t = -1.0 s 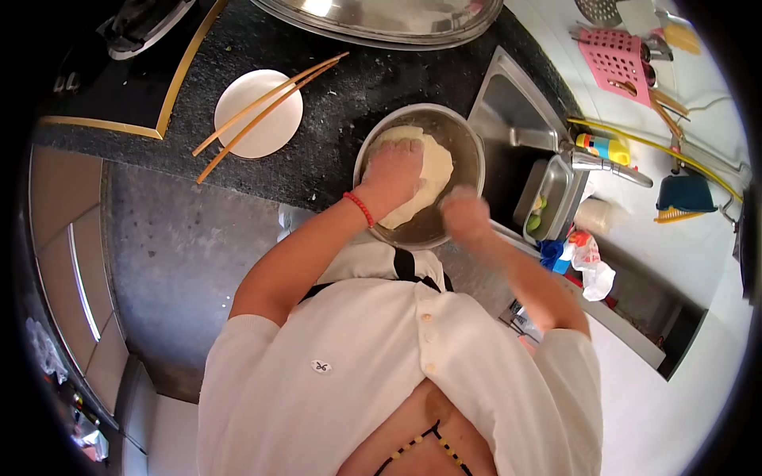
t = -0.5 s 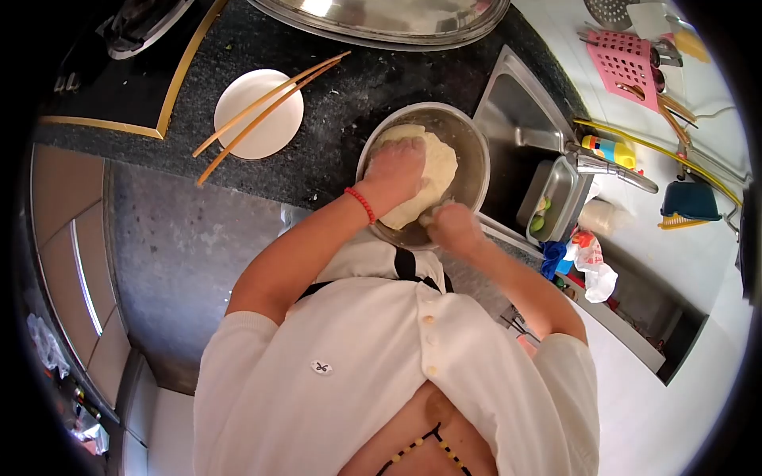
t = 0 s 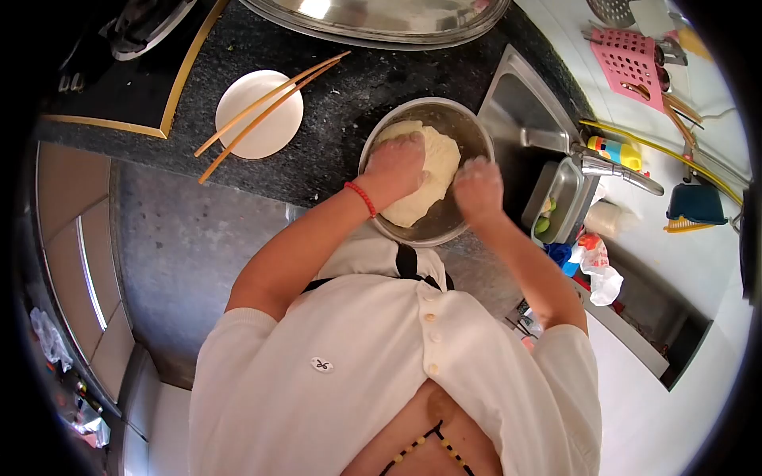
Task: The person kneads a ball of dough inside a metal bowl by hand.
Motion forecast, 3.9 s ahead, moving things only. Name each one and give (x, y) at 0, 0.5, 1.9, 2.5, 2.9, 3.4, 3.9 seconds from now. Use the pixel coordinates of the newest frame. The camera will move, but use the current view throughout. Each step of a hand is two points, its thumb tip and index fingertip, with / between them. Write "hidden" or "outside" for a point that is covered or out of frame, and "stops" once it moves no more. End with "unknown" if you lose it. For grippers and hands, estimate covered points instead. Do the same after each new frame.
ball of pale dough: (420, 173) (423, 170) (436, 177) (432, 182) (443, 180) (432, 166) (422, 162)
round metal mixing bowl: (427, 171) (429, 167) (439, 170) (439, 170) (436, 168) (424, 157) (418, 156)
left hand: (425, 174)/(412, 149) (427, 170)/(410, 145) (418, 192)/(422, 176) (411, 200)/(414, 188) (417, 188)/(422, 170) (442, 142)/(443, 117) (438, 112)/(429, 104)
right hand: (461, 187)/(464, 182) (466, 171)/(468, 168) (419, 125)/(415, 123) (389, 150)/(386, 148) (469, 148)/(465, 136) (438, 155)/(461, 128) (438, 128)/(454, 113)

